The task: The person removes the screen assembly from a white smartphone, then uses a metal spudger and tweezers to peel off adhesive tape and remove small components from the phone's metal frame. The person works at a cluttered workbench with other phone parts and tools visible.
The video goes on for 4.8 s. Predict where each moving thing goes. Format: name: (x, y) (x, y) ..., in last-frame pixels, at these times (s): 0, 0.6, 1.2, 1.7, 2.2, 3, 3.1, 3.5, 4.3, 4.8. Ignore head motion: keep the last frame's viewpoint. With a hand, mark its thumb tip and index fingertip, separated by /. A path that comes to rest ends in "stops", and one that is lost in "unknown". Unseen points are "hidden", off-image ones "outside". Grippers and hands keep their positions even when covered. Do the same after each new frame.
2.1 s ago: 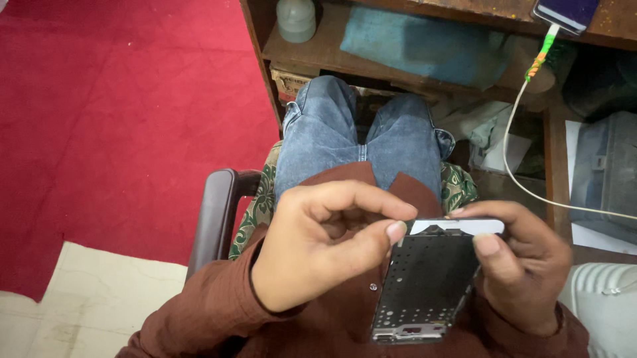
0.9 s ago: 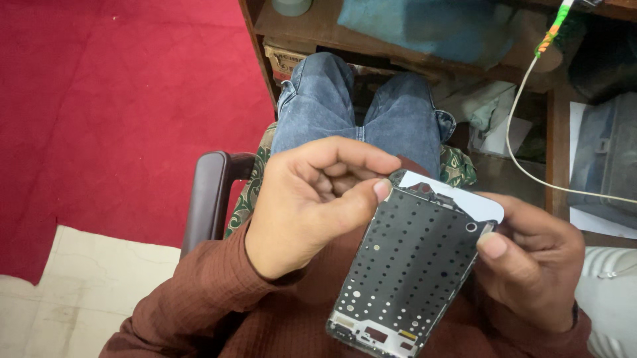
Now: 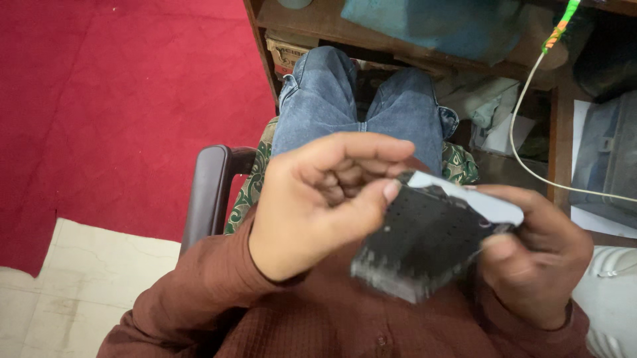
metal phone frame with black perforated plate: (430, 234) (505, 153) (437, 273) (434, 268) (422, 260) (417, 257) (416, 257) (422, 260) (428, 247) (429, 246)
left hand: (395, 191)/(408, 153) (411, 222)/(415, 206) (411, 219)/(424, 184) (413, 210)/(420, 189) (416, 212)/(412, 189) (404, 200)/(408, 191) (402, 200)/(408, 192) (408, 208)/(411, 193) (416, 217)/(417, 203) (419, 215)/(416, 197)
right hand: (488, 235)/(480, 204) (483, 262)/(475, 256) (475, 244)/(449, 204) (470, 237)/(447, 193) (447, 237)/(433, 199) (451, 236)/(440, 194) (450, 236)/(439, 193) (451, 236)/(438, 199) (454, 237)/(442, 212) (453, 231)/(440, 206)

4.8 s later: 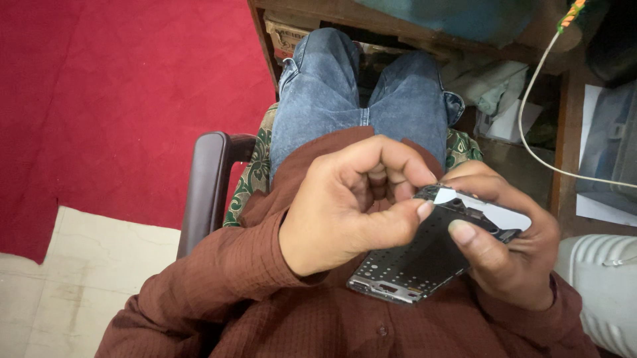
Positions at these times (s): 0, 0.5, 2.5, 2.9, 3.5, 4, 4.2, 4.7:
metal phone frame with black perforated plate: (436, 246) (438, 239) (455, 238) (447, 245) (461, 245) (456, 249) (451, 249) (447, 240)
small white glass shard: (445, 196) (440, 182) hidden hidden hidden hidden hidden hidden
left hand: (425, 215)/(423, 195) (436, 199)/(443, 160) outside (458, 19)/(456, 1) (432, 186)/(442, 164) (430, 193)/(441, 178) (427, 191)/(438, 176) (419, 182)/(435, 163)
right hand: (462, 228)/(448, 201) (458, 217)/(447, 185) (490, 197)/(450, 167) (479, 210)/(451, 177) (511, 202)/(489, 172) (500, 198)/(487, 185) (495, 196)/(486, 190) (491, 189)/(483, 184)

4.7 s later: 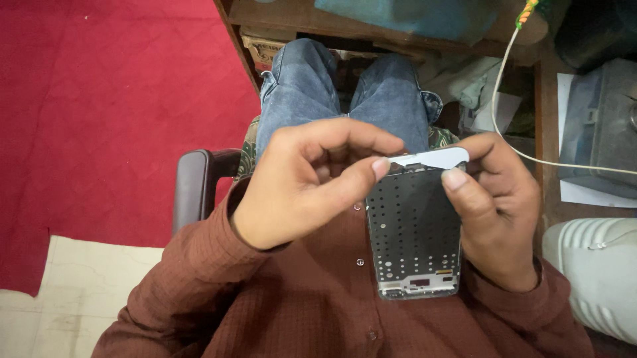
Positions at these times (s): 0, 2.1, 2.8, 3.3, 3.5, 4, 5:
metal phone frame with black perforated plate: (416, 224) (432, 164) (419, 243) (434, 271) (473, 296) (498, 306) (512, 318)
silver metal tweezers: hidden hidden (203, 251) (288, 304) (304, 349) (328, 338) (331, 308)
right hand: (452, 173)/(446, 170) (441, 171)/(449, 150) (413, 195)/(391, 180) (446, 215)/(412, 182) (507, 259)/(435, 186) (526, 253)/(450, 218) (533, 276)/(422, 214)

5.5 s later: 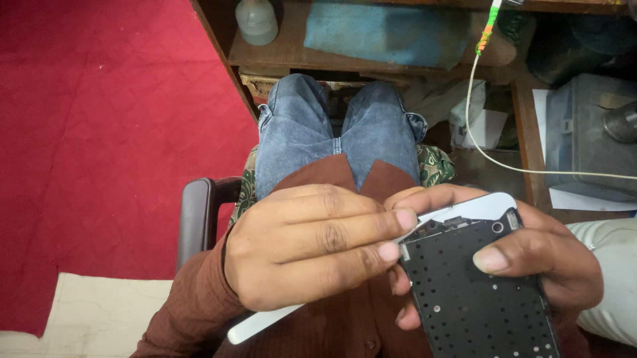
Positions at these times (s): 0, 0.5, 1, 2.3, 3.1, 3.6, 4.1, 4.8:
metal phone frame with black perforated plate: (478, 298) (472, 289) (471, 275) (460, 271) (462, 263) (455, 250) outside outside
silver metal tweezers: (304, 302) (312, 276) (316, 234) (328, 272) (335, 249) (337, 252) outside outside
left hand: (376, 262)/(388, 239) (380, 254)/(391, 228) (388, 219)/(392, 203) (389, 235)/(392, 208) (391, 224)/(395, 196) (383, 200)/(394, 178) outside outside
right hand: (489, 250)/(401, 214) (482, 242)/(399, 207) (478, 227)/(396, 191) (472, 222)/(400, 185) (475, 213)/(404, 177) (465, 192)/(398, 163) outside outside

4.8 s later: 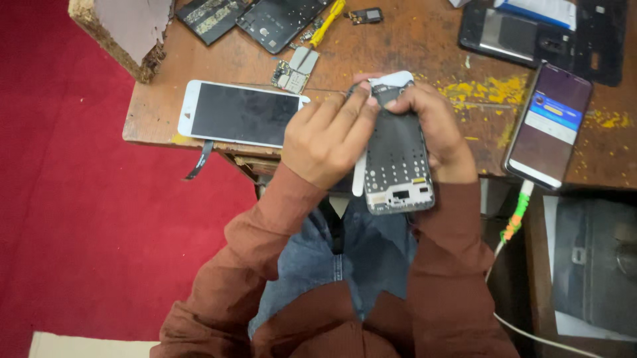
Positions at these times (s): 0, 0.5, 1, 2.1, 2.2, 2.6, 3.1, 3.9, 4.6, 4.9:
metal phone frame with black perforated plate: (394, 144) (388, 151) (400, 156) (404, 163) (405, 162) (397, 159) (391, 157) (390, 156) (383, 154) (380, 154)
silver metal tweezers: (361, 159) (365, 155) (333, 133) (324, 68) (322, 61) (316, 60) (312, 56) (304, 81) (302, 96) (300, 93)
left hand: (363, 117)/(369, 97) (364, 119)/(368, 102) (365, 117)/(359, 99) (368, 90)/(358, 85) (366, 87)/(355, 83) (357, 83)/(348, 79) (354, 75)/(346, 71) (327, 92)/(319, 81) (336, 105)/(332, 91) (333, 105)/(329, 90)
right hand: (401, 105)/(367, 83) (393, 113)/(362, 93) (404, 115)/(361, 98) (402, 119)/(363, 121) (401, 119)/(362, 123) (398, 119)/(365, 118) (394, 118)/(362, 112) (397, 121)/(359, 98) (394, 125)/(356, 95) (391, 123)/(357, 95)

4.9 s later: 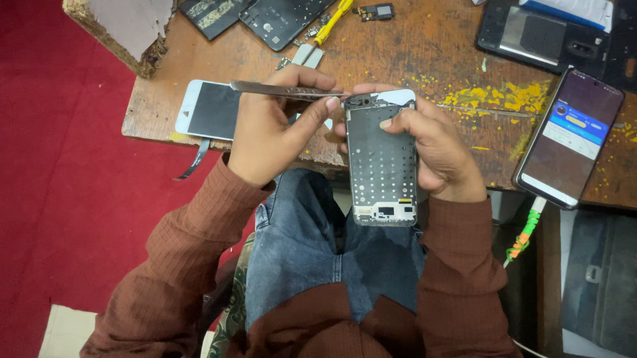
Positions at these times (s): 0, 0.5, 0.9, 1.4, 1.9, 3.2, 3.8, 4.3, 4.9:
silver metal tweezers: (294, 92) (289, 98) (281, 88) (288, 141) (322, 166) (318, 164) (340, 169) (340, 178) (345, 184)
left hand: (330, 105)/(326, 87) (328, 105)/(324, 87) (327, 93)/(319, 79) (330, 126)/(315, 104) (349, 137)/(335, 128) (342, 135)/(328, 125) (364, 144)/(356, 122) (362, 142)/(356, 123) (358, 147)/(360, 129)
right hand: (394, 126)/(359, 92) (394, 127)/(359, 90) (390, 128)/(354, 91) (390, 125)/(353, 86) (387, 116)/(359, 88) (394, 117)/(363, 94) (393, 119)/(363, 99) (388, 124)/(358, 105) (387, 124)/(355, 108)

